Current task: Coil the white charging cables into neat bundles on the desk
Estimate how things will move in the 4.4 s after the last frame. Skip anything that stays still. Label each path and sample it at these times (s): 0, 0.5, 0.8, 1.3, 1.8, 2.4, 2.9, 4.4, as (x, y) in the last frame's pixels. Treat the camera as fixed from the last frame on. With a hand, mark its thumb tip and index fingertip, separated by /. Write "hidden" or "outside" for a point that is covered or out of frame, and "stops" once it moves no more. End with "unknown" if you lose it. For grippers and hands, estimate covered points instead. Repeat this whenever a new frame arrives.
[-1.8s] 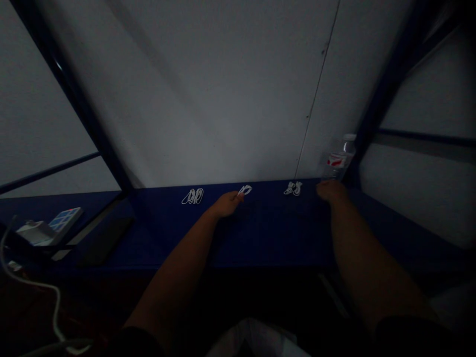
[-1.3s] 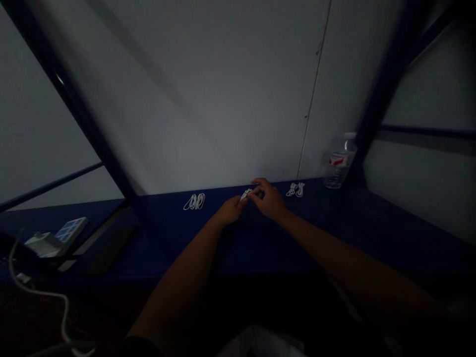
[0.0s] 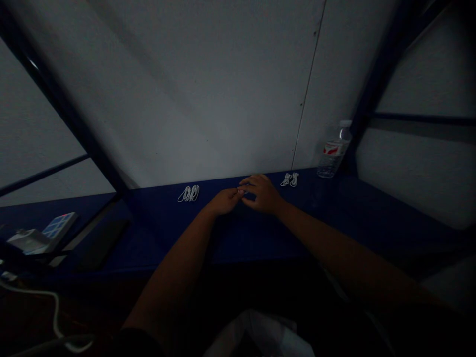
white charging cable: (241, 190) (244, 194) (245, 196) (248, 200) (249, 189) (240, 186) stops
left hand: (243, 193)/(245, 199) (244, 197)/(242, 202) (243, 196)/(238, 206) (247, 201)/(238, 212) (243, 188)/(240, 203) (237, 179)/(240, 195) (238, 179)/(244, 195) (237, 178)/(239, 194)
right hand: (243, 198)/(238, 191) (242, 200)/(237, 194) (241, 202)/(238, 194) (245, 206)/(240, 200) (244, 198)/(242, 194) (244, 188)/(241, 190) (244, 185)/(244, 189) (246, 188)/(245, 183)

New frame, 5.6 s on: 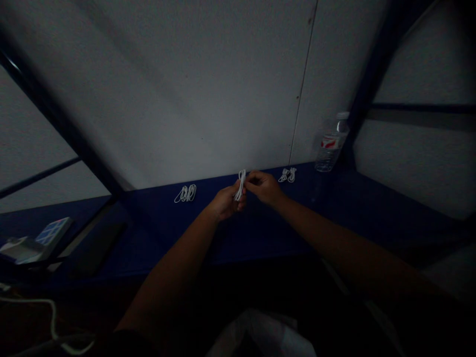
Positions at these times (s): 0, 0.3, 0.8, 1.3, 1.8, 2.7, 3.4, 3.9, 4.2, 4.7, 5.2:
white charging cable: (240, 184) (239, 184) (240, 183) (240, 184) (238, 185) (239, 192) (238, 178) (254, 179) (263, 179) (275, 179) (275, 179)
white charging cable: (191, 192) (191, 192) (191, 192) (191, 192) (191, 192) (191, 192) (191, 192) (191, 192) (204, 195) (226, 199) (230, 197)
left hand: (240, 180)/(244, 193) (240, 178)/(240, 193) (239, 176)/(239, 192) (240, 178)/(238, 193) (240, 180)/(236, 193) (239, 181)/(243, 198) (241, 181)/(240, 181) (212, 180)/(212, 183) (198, 187)/(194, 192) (217, 200)/(219, 196) (224, 199)/(222, 196)
right hand: (244, 183)/(246, 185) (244, 186)/(246, 187) (243, 184)/(244, 184) (242, 187)/(241, 186) (244, 189)/(237, 188) (242, 195)/(241, 197) (239, 185)/(241, 190) unknown

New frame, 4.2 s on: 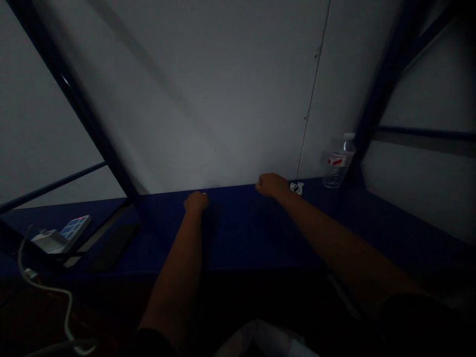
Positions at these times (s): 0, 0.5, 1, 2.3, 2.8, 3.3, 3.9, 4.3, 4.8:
white charging cable: (272, 191) (284, 192) stops
white charging cable: (214, 203) (236, 208) (239, 206) (269, 209) (269, 192) (269, 201) (268, 205) (252, 233) (243, 229)
left hand: (209, 195)/(205, 200) (227, 209)/(229, 205) (234, 208)/(232, 205) (220, 197)/(212, 182) (183, 183)/(182, 186) (171, 187)/(171, 187) (196, 176)/(202, 179) (235, 184)/(237, 189) (240, 188)/(243, 191)
right hand: (257, 187)/(262, 187) (244, 205)/(242, 204) (246, 203)/(246, 205) (365, 170)/(360, 165) (377, 176)/(374, 170) (390, 183)/(388, 176) (338, 157)/(330, 157) (246, 197)/(247, 200) (247, 195)/(246, 195)

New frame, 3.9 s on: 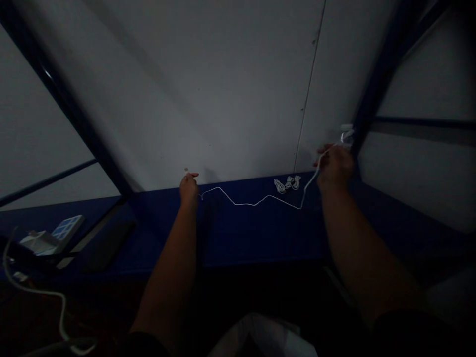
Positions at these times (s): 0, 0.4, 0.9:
white charging cable: (264, 199) (248, 227) (239, 224)
left hand: (190, 172)/(197, 175) (230, 178)/(232, 184) (236, 183)/(239, 185)
right hand: (334, 148)/(326, 148) (241, 192)/(243, 195) (243, 189)/(242, 190)

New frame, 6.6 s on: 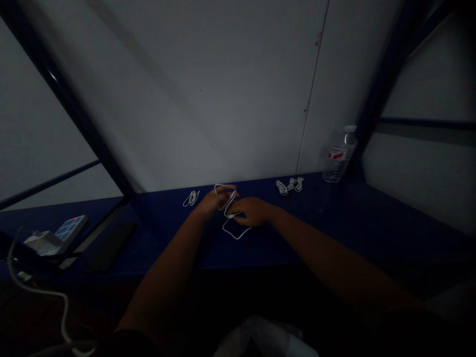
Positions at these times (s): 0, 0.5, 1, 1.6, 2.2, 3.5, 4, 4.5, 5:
white charging cable: (231, 211) (241, 212) (244, 210) (238, 201) (220, 205) (222, 188) (217, 194) (229, 203) (214, 193)
left hand: (230, 196)/(234, 187) (230, 194)/(235, 190) (227, 186)/(228, 184) (230, 185)/(234, 187) (219, 181)/(215, 183) unknown
right hand: (236, 220)/(229, 221) (235, 201)/(227, 195) (239, 201)/(232, 197) (235, 193)/(237, 192) (236, 207)/(236, 206) (270, 163)/(256, 171) (232, 210)/(225, 207) (227, 203)/(232, 203) (235, 219)/(231, 216)

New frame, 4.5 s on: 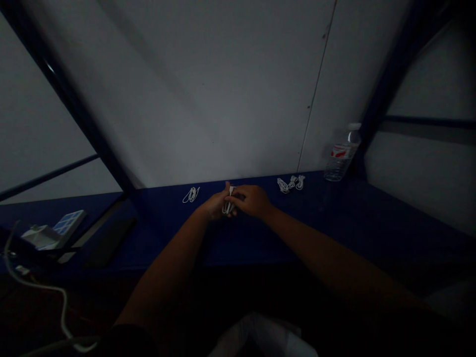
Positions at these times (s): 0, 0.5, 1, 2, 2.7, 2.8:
white charging cable: (229, 200) (214, 190) (223, 190) (226, 189) (232, 201) (233, 200)
left hand: (234, 185)/(239, 198) (224, 182)/(225, 190) (216, 177)/(232, 187) (232, 190)/(234, 196) (241, 209)/(240, 204) (243, 209)/(240, 202)
right hand: (227, 200)/(233, 200) (235, 216)/(230, 213) (236, 191)/(236, 191) (231, 202)/(228, 197) (230, 219)/(220, 195) (232, 219)/(222, 193)

